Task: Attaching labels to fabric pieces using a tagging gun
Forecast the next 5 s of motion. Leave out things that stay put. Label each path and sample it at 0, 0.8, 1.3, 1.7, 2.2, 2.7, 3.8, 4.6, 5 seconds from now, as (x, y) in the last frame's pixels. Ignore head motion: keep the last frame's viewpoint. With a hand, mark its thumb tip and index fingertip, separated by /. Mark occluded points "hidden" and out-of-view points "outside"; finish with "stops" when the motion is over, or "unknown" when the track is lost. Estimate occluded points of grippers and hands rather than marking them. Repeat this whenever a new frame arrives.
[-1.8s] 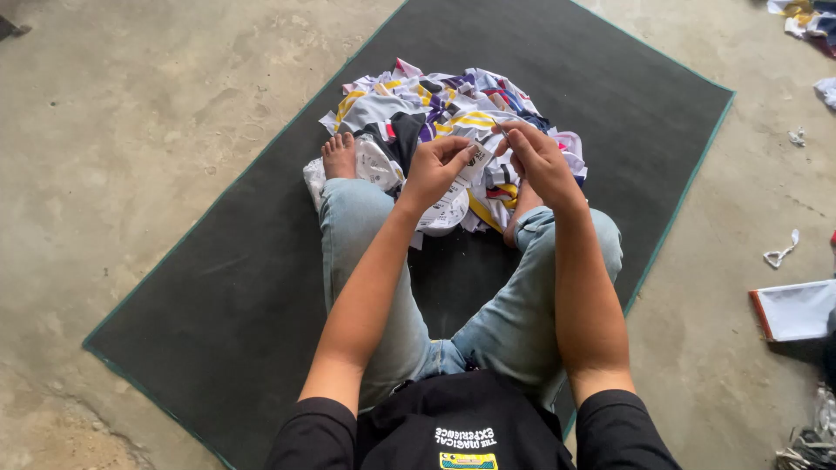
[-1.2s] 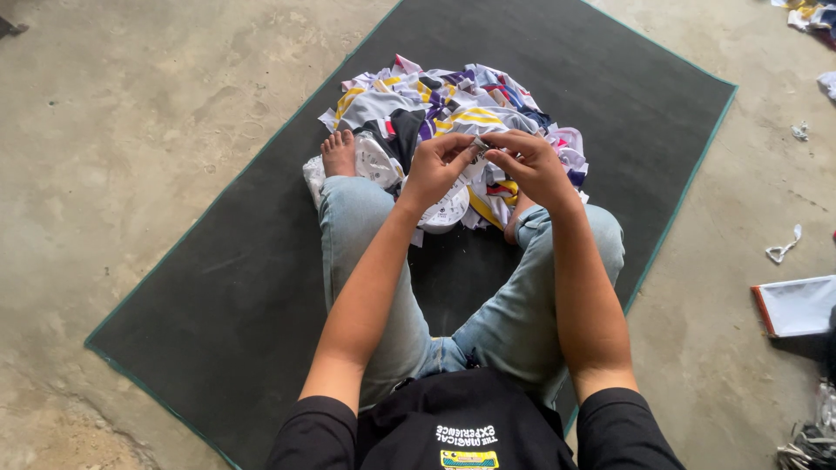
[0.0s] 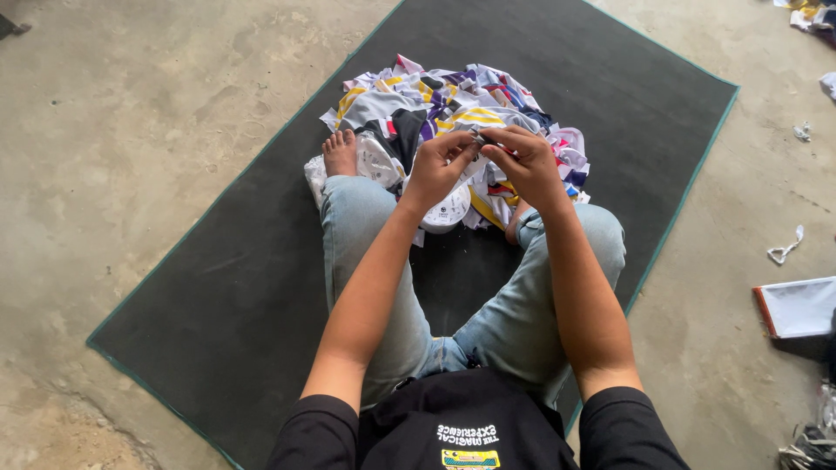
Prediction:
small thread snips: (486, 140) (484, 138) (528, 121) (526, 137) (512, 147) (514, 124) (505, 154) (507, 144) (511, 138)
white printed label strip: (473, 157) (474, 158) (476, 159) (471, 156) (477, 158) (495, 137) (467, 164) (461, 157) (460, 153)
left hand: (475, 146)/(485, 139) (477, 147)/(486, 142) (475, 142)/(480, 135) (472, 138)/(479, 132) (483, 148)/(485, 138) (507, 180)/(483, 117) (470, 152)/(472, 118) (464, 150)/(466, 135) (466, 153)/(470, 128)
right hand: (481, 146)/(477, 131) (481, 144)/(476, 133) (529, 119)/(521, 106) (508, 136)/(507, 119) (482, 157)/(486, 146) (507, 135)/(507, 132) (509, 161)/(493, 157) (506, 162)/(505, 146) (506, 148)/(506, 132)

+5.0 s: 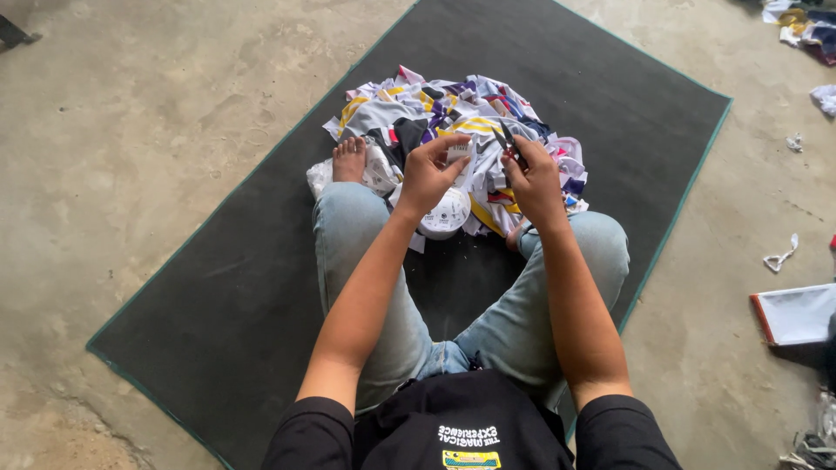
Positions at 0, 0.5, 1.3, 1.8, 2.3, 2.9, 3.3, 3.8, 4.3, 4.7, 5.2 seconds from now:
small thread snips: (511, 145) (512, 159) (497, 175) stops
white printed label strip: (461, 159) (465, 168) (475, 180) stops
left hand: (468, 159)/(471, 135) (475, 169)/(476, 127) (485, 182)/(487, 134) stops
right hand: (506, 155)/(506, 140) (497, 166)/(504, 163) (495, 178)/(504, 179) stops

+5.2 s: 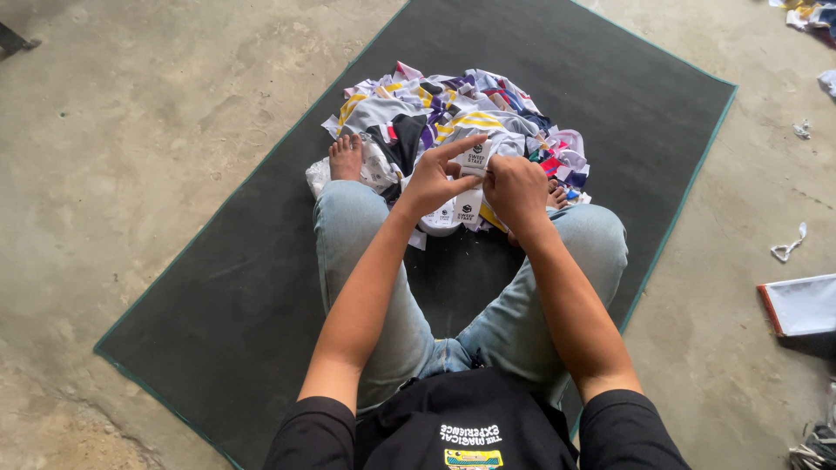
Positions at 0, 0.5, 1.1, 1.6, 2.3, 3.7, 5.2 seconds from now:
small thread snips: (489, 172) (489, 172) (502, 165) (508, 158) (513, 142) (470, 194) (437, 208)
white printed label strip: (472, 176) (472, 176) (470, 175) (469, 172) (433, 183) (375, 236) (380, 231)
left hand: (481, 181)/(484, 132) (481, 181)/(484, 131) (479, 178)/(480, 127) (481, 179)/(482, 131) (447, 160)/(447, 150) (387, 272)/(377, 270) (389, 257)/(383, 254)
right hand: (489, 177)/(497, 176) (490, 176)/(496, 178) (490, 168)/(501, 175) (484, 166)/(484, 173) (497, 149)/(498, 151) (461, 196)/(461, 200) (440, 218)/(440, 196)

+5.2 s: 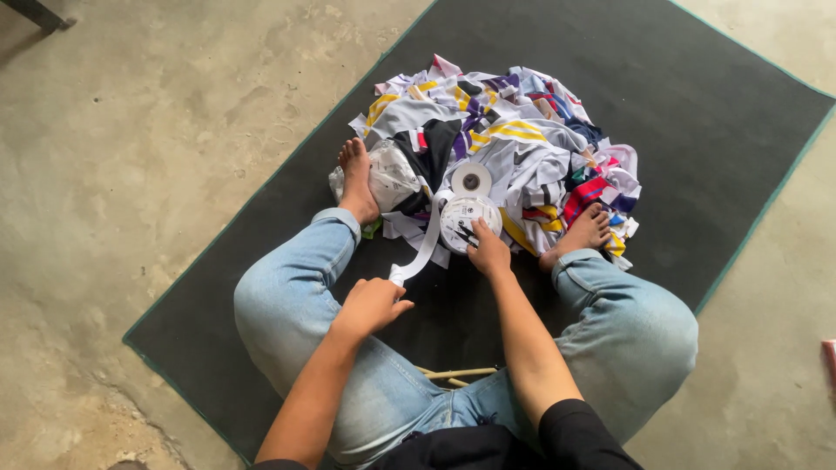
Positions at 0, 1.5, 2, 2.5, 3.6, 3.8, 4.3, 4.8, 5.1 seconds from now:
small thread snips: (468, 235) (498, 232) (511, 228) (498, 237) (490, 273) (495, 272) (500, 275) (497, 269) (506, 272)
white printed label strip: (402, 273) (468, 246) (470, 253) (465, 250) (457, 266) (465, 267) (475, 267) (475, 266) (479, 273)
left hand: (410, 305)/(404, 297) (484, 246)/(473, 228) (472, 235)/(465, 216) (463, 237)/(459, 217) (451, 254)/(438, 229) (471, 259)/(460, 232) (482, 267)/(475, 237) (474, 264)/(467, 234) (483, 273)/(477, 239)
right hand: (470, 246)/(472, 220) (482, 208)/(483, 209) (478, 238)/(487, 223) (469, 247)/(475, 238) (467, 284)/(471, 277) (473, 280)/(478, 275) (475, 287)/(483, 285) (471, 282)/(480, 279) (481, 280)/(491, 281)

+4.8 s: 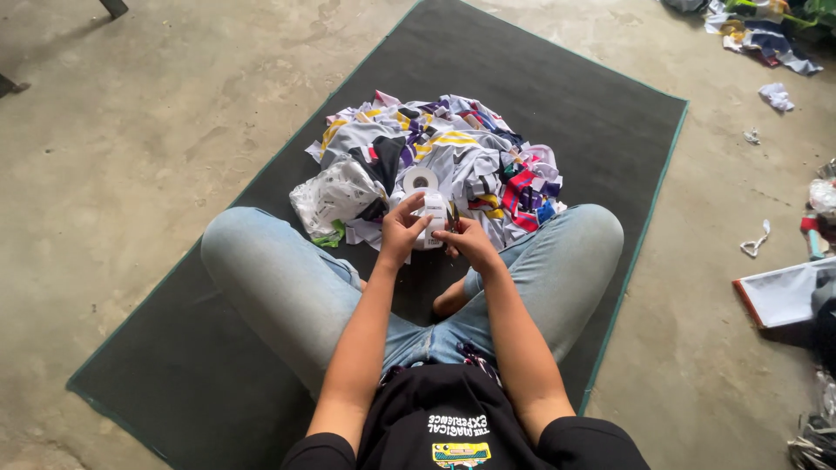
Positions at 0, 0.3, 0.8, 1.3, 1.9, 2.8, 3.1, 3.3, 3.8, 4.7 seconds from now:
small thread snips: (453, 218) (462, 221) (449, 226) (478, 190) (470, 199) (460, 220) stops
white printed label strip: (434, 218) (438, 226) (432, 223) (445, 207) (444, 220) (440, 238) stops
left hand: (433, 216)/(423, 190) (442, 226)/(433, 197) (435, 207)/(430, 189) (448, 196)/(441, 172) (453, 214)/(449, 191) (447, 236)/(447, 215) (436, 237)/(435, 212) (437, 236)/(435, 214) (436, 241)/(436, 217) (433, 232)/(429, 209)
right hand: (432, 233)/(440, 231) (441, 231)/(450, 233) (435, 242)/(441, 241) (457, 189)/(457, 188) (446, 205)/(448, 205) (445, 230)/(450, 232) (440, 232)/(447, 234) stops

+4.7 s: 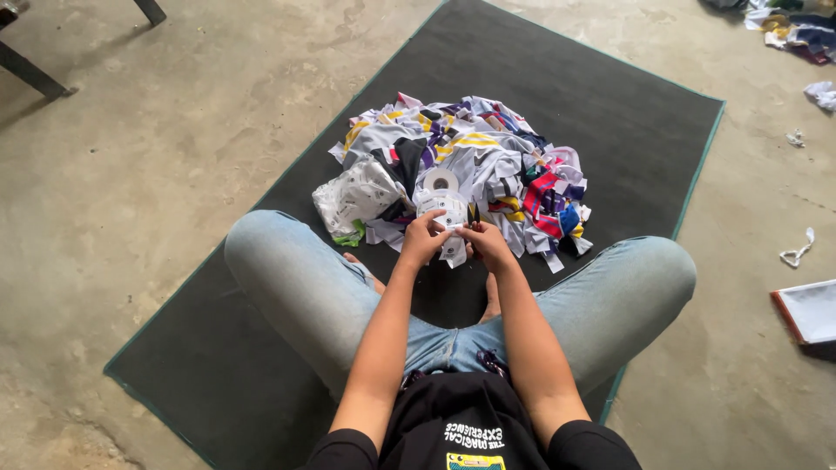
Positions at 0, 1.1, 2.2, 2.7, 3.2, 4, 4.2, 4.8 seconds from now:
small thread snips: (473, 218) (464, 221) (454, 225) (453, 223) (467, 218) (471, 213) (488, 219) (535, 215)
white printed label strip: (452, 240) (445, 233) (445, 243) (446, 242) (448, 237) (460, 235) (466, 238) (477, 227)
left hand: (450, 233)/(446, 211) (451, 226)/(448, 202) (453, 230)/(452, 217) (449, 227)/(446, 222) (453, 215)/(452, 210) (472, 222)/(468, 211) (480, 225)/(478, 213) (481, 232)/(475, 190)
right hand: (455, 228)/(461, 229) (450, 237)/(454, 234) (447, 242)/(448, 239) (449, 239)/(451, 228) (458, 221)/(470, 213) (489, 200)/(465, 205) (492, 198)/(468, 215) (537, 203)/(523, 230)

